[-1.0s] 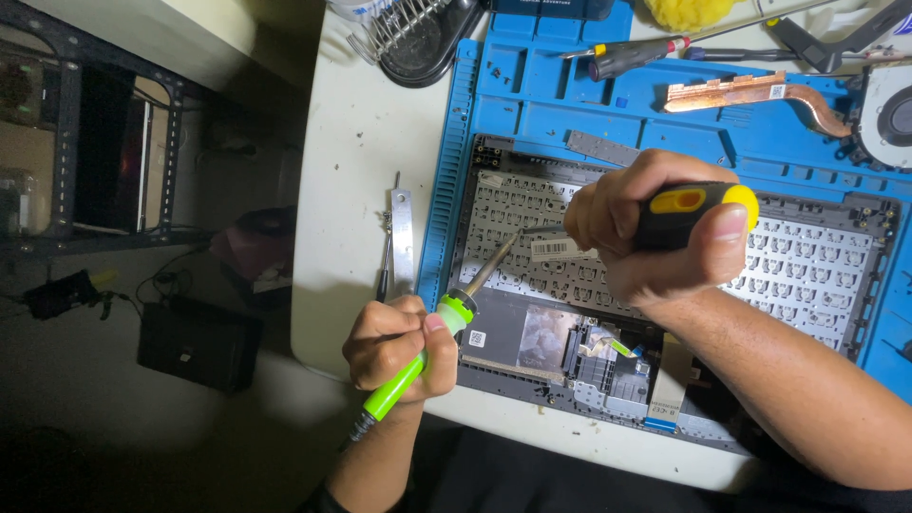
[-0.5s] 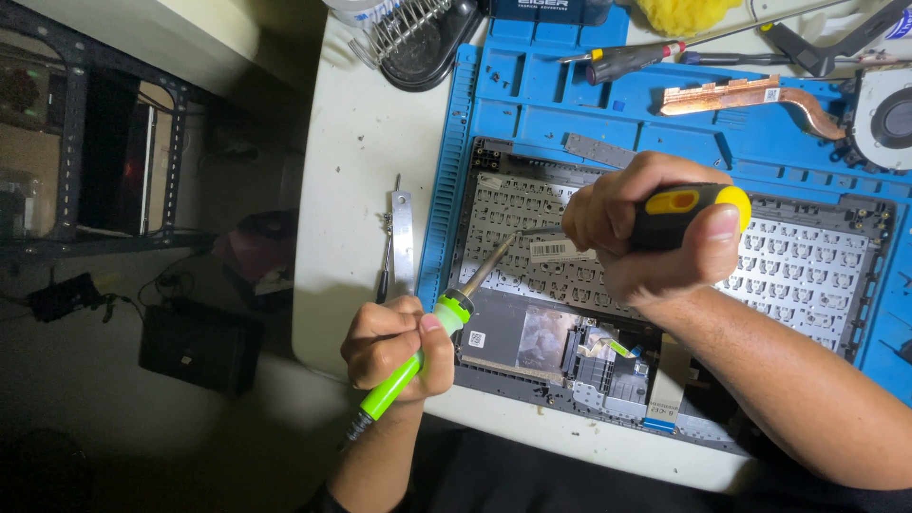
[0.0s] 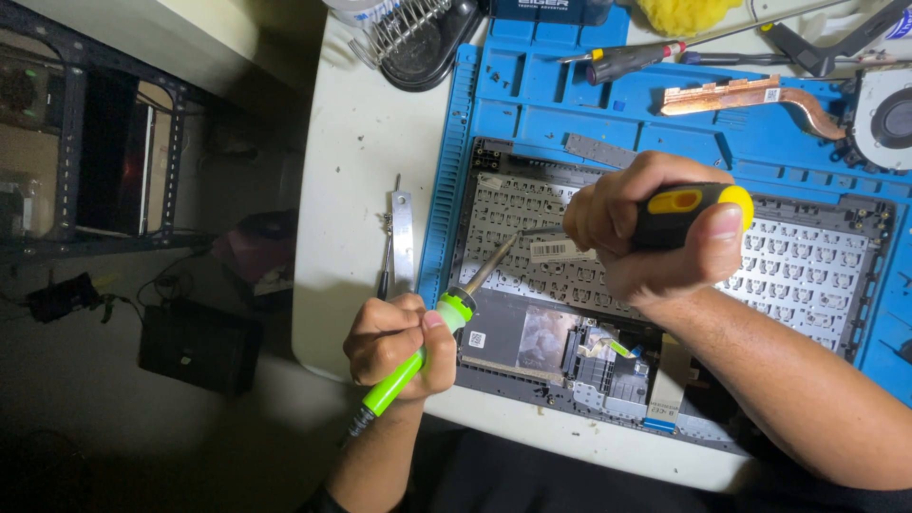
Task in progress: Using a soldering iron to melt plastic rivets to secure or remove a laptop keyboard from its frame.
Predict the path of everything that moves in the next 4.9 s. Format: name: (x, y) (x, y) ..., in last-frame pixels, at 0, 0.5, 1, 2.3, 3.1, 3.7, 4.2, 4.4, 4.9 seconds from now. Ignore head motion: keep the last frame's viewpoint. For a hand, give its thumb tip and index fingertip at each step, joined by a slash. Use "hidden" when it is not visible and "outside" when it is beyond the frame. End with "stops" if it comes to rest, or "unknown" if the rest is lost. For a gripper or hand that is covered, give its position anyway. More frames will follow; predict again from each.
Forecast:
green soldering iron: (450, 316) (447, 317) (451, 317) (452, 316) (394, 318) stops
black and yellow screwdriver: (651, 218) (652, 219) (654, 219) (652, 220) (662, 222) (660, 222) (661, 223) (661, 221) (654, 237)
left hand: (433, 315)/(420, 341) (427, 317)/(417, 343) (432, 315)/(421, 341) (432, 313)/(423, 340) (364, 328)/(354, 360) stops
right hand: (731, 213)/(624, 230) (731, 216)/(625, 232) (731, 216)/(623, 232) (733, 219)/(625, 234) (742, 214)/(628, 236) (738, 217)/(625, 235) (736, 222)/(631, 237) (742, 216)/(630, 235) (732, 240)/(624, 247)

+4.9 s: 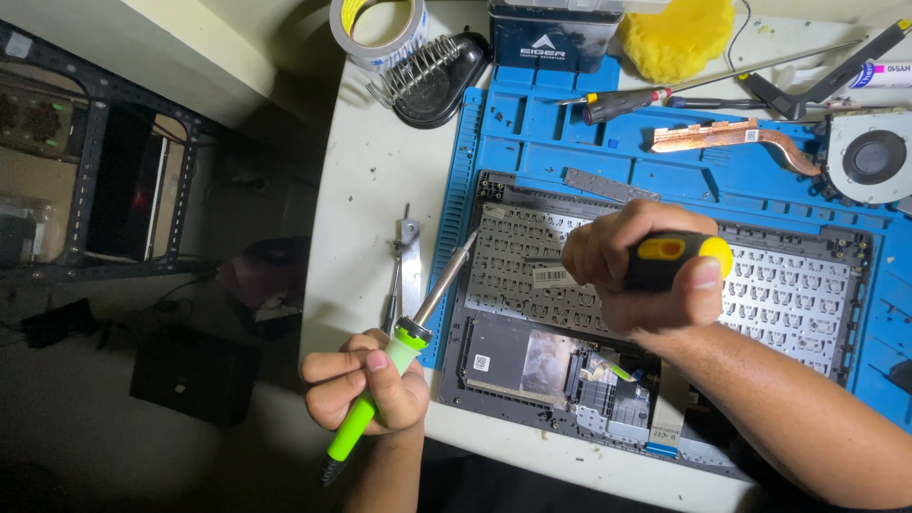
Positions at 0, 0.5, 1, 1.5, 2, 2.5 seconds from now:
green soldering iron: (405, 345) (398, 350) (406, 339) (409, 338) (436, 338) (455, 305)
black and yellow screwdriver: (643, 264) (789, 234) (755, 222) (726, 228) (687, 240) (682, 228)
left hand: (375, 355)/(364, 386) (370, 359)/(358, 390) (382, 344)/(368, 376) (384, 345)/(370, 373) (414, 341)/(394, 362) (433, 297)/(423, 321)
right hand: (710, 266)/(616, 274) outside/(756, 232) (883, 204)/(733, 228) (825, 215)/(702, 238) (773, 244)/(656, 253) (767, 218)/(653, 236)

